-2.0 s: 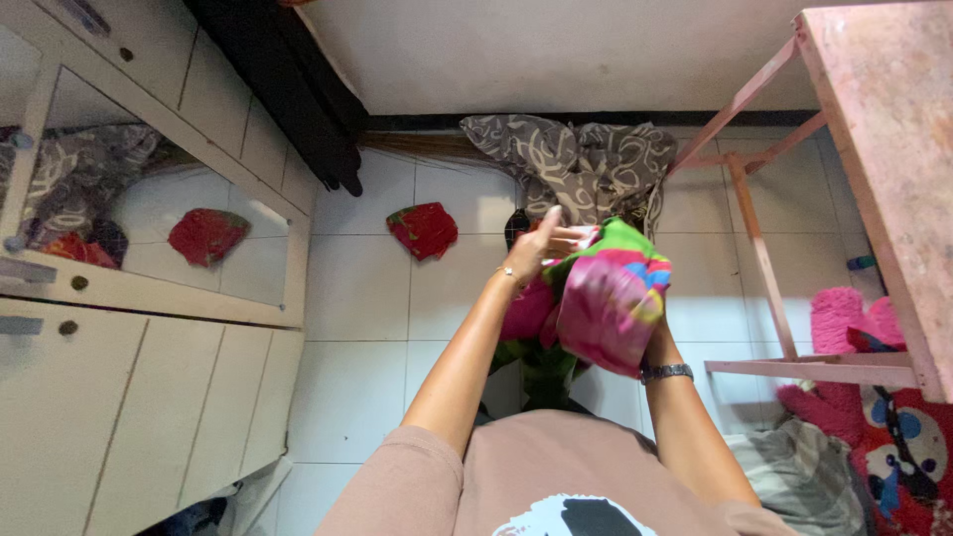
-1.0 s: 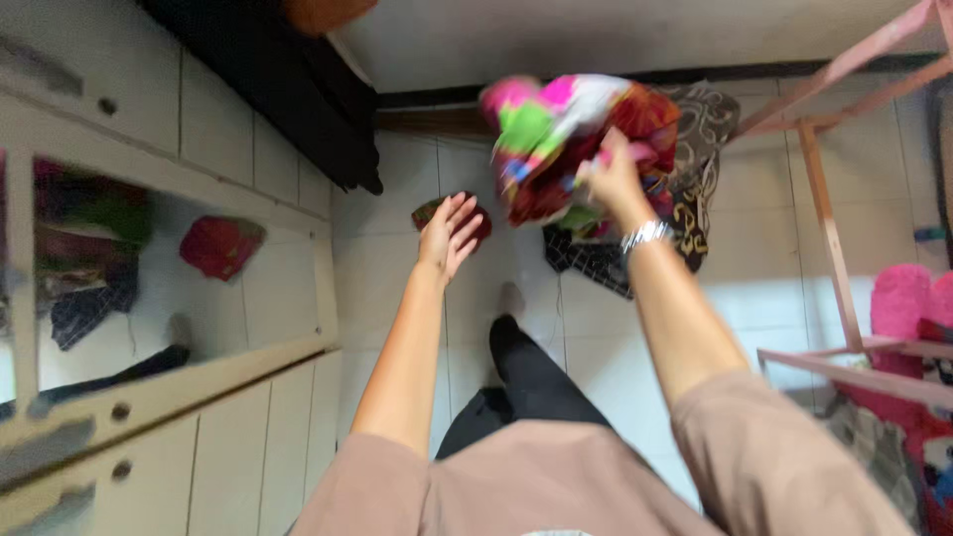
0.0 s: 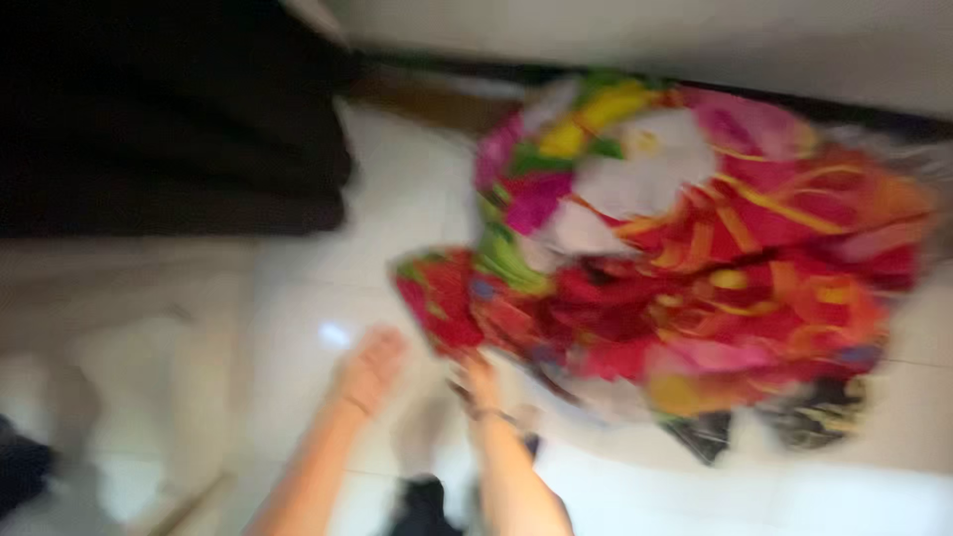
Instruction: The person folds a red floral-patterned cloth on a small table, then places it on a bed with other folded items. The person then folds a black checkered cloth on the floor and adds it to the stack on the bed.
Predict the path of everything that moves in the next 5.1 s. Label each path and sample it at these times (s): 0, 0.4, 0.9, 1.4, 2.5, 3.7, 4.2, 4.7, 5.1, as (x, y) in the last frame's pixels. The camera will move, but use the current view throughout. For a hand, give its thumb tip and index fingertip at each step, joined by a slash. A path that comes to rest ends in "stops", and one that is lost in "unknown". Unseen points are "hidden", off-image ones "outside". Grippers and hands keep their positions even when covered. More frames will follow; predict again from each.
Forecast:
small red floral pillowcase: (441, 298) (466, 325) (740, 354) outside outside outside outside outside outside
left hand: (444, 331)/(457, 325) (427, 329)/(437, 321) (518, 282)/(512, 267) (846, 236)/(840, 244) outside outside (751, 186)/(715, 162) (798, 60)/(767, 63) outside
right hand: (496, 369)/(495, 359) (493, 349)/(491, 347) (557, 320)/(559, 301) (893, 300)/(888, 305) outside outside (731, 479)/(707, 484) outside outside

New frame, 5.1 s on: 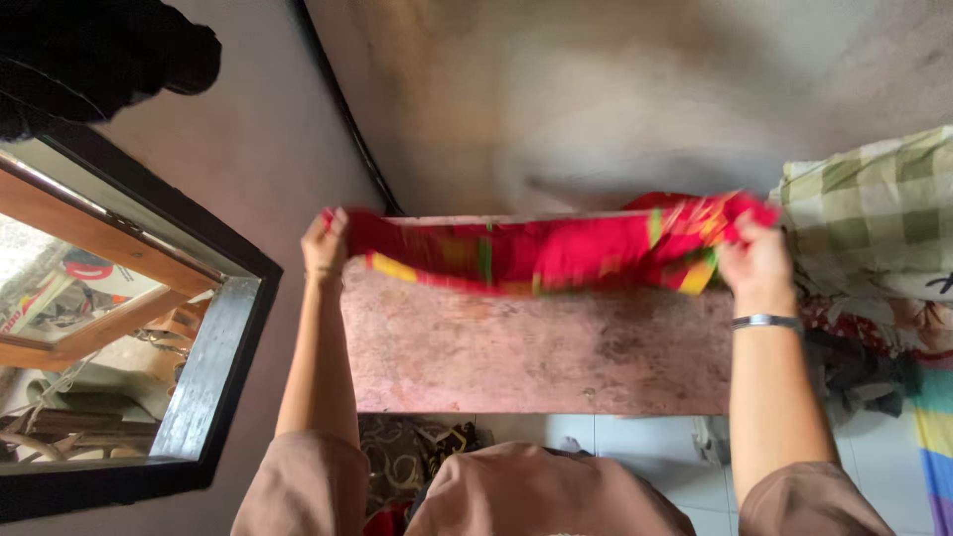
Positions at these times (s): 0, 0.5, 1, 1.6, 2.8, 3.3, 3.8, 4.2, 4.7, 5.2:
small red floral pillowcase: (536, 253) (524, 226) (532, 273) (531, 293) (558, 373) (567, 459) (566, 455) (568, 371) (559, 298) (531, 301)
left hand: (343, 217)/(347, 221) (340, 299)/(332, 299) (346, 349)/(331, 344) (338, 384)/(325, 376) (503, 368)/(500, 334) (481, 374)/(481, 334) (377, 358)/(352, 340) (409, 374)/(384, 356) (387, 393)/(354, 409) (303, 391)/(305, 381)
right hand: (744, 218)/(748, 206) (730, 313)/(741, 304) (718, 358)/(724, 354) (710, 401)/(732, 400) (547, 375)/(555, 346) (576, 386)/(590, 357) (704, 372)/(723, 349) (712, 428)/(756, 419) (744, 396)/(765, 402) (765, 394)/(768, 380)

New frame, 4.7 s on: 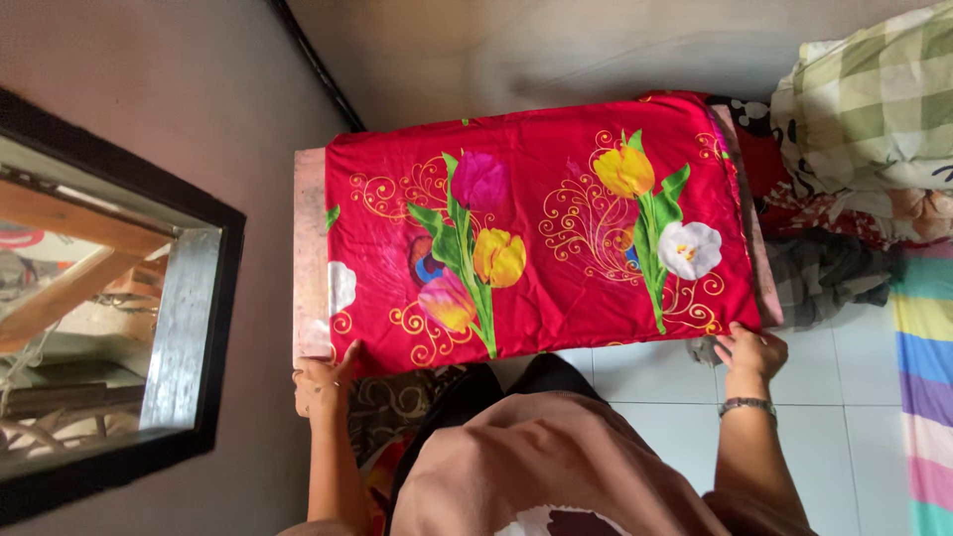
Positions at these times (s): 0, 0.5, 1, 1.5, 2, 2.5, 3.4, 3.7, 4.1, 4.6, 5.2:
small red floral pillowcase: (536, 232) (504, 239) (509, 233) (515, 274) (513, 273) (508, 282) (512, 333) (513, 336) (485, 308) (439, 279) (465, 291)
left hand: (357, 349)/(323, 368) (259, 357)/(262, 346) (246, 225)/(250, 214) (320, 240)/(298, 231) (386, 304)/(370, 280) (380, 304)/(365, 279) (522, 324)/(493, 275) (514, 314)/(488, 277) (489, 272)/(468, 248) (488, 277)/(470, 249) (544, 274)/(531, 244)
right hand: (733, 320)/(754, 324) (757, 319)/(761, 304) (761, 191)/(751, 173) (707, 218)/(724, 195) (706, 303)/(716, 306) (710, 320)/(722, 321) (646, 298)/(676, 271) (601, 336)/(617, 305) (674, 320)/(725, 302) (621, 296)/(640, 295) (650, 327)/(648, 299)

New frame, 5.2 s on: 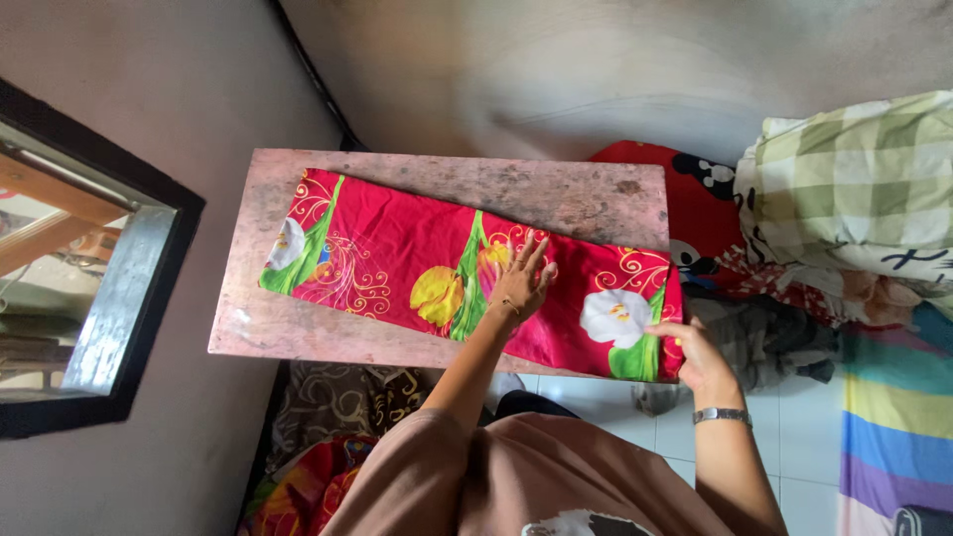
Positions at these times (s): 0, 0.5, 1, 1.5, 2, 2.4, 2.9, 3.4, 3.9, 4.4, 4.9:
small red floral pillowcase: (474, 275) (433, 261) (403, 264) (394, 278) (419, 275) (420, 276) (422, 287) (425, 300) (429, 306) (420, 304) (418, 306)
left hand: (551, 267)/(542, 238) (483, 259)/(495, 243) (431, 304)/(449, 312) (460, 349)/(477, 347) (411, 346)/(407, 360) (403, 348)/(395, 352) (395, 335)/(382, 320) (404, 350)/(396, 339) (400, 362)/(397, 348) (385, 349)/(376, 345) (442, 346)/(420, 316)
right hand: (649, 327)/(650, 302) (527, 288)/(574, 203) (511, 248)/(519, 227) (513, 255)/(519, 248) (496, 284)/(512, 270) (486, 276)/(492, 260) (470, 274)/(475, 259) (481, 293)/(477, 288) (493, 312)/(488, 293) (464, 292)/(460, 274) (518, 328)/(523, 322)

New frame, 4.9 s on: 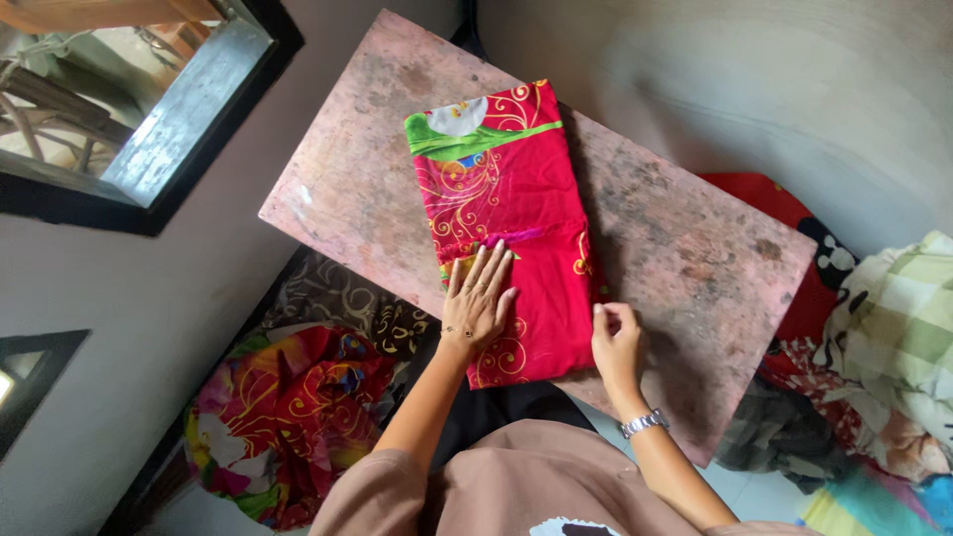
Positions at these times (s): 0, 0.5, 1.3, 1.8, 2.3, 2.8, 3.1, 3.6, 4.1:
small red floral pillowcase: (506, 238) (497, 227) (497, 224) (501, 228) (500, 233) (500, 224) (511, 250) (520, 238) (530, 277)
left hand: (514, 290)/(506, 249) (513, 286)/(499, 242) (496, 278)/(487, 240) (484, 275)/(474, 237) (473, 295)/(471, 254) (468, 359)/(488, 320) (449, 298)/(440, 318) (457, 213)/(453, 196) (468, 211)/(454, 220)
right hand: (597, 308)/(604, 304) (591, 310)/(597, 314) (594, 300)/(599, 294) (600, 297)/(608, 279) (570, 290)/(564, 258) (604, 335)/(573, 313) (607, 316)/(602, 309) (575, 223)/(581, 213) (594, 235)/(598, 257)

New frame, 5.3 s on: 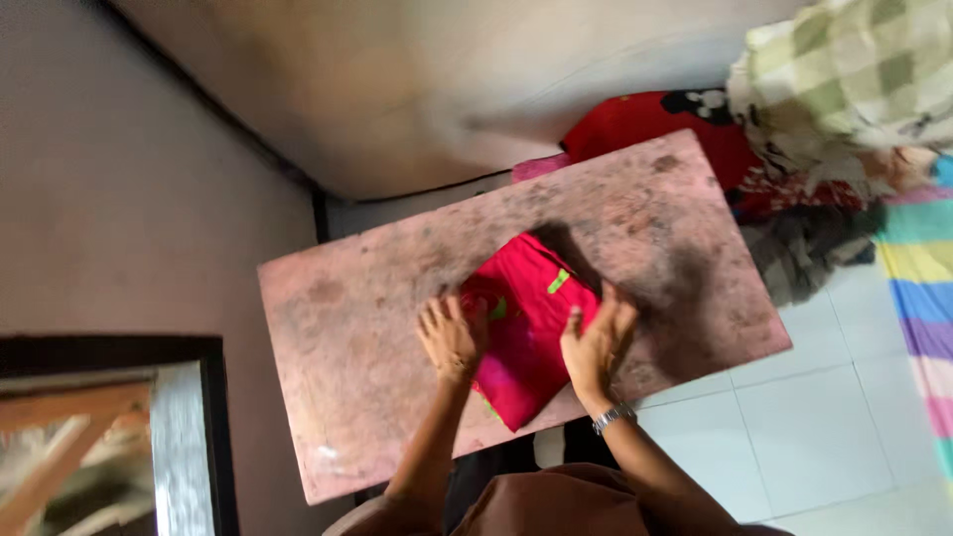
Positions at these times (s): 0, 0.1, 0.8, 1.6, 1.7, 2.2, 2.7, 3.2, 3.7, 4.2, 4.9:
small red floral pillowcase: (524, 328) (525, 325) (616, 353) outside outside outside outside outside outside outside (837, 522)
left hand: (485, 303)/(453, 285) (475, 291)/(440, 277) (561, 317)/(571, 318) (826, 499)/(844, 470) (867, 494)/(872, 482) outside outside outside outside/(853, 515) outside/(796, 509) outside/(744, 494)
right hand: (574, 311)/(604, 291) (580, 321)/(619, 311) (713, 381)/(690, 356) outside outside outside outside outside outside outside outside/(901, 534)

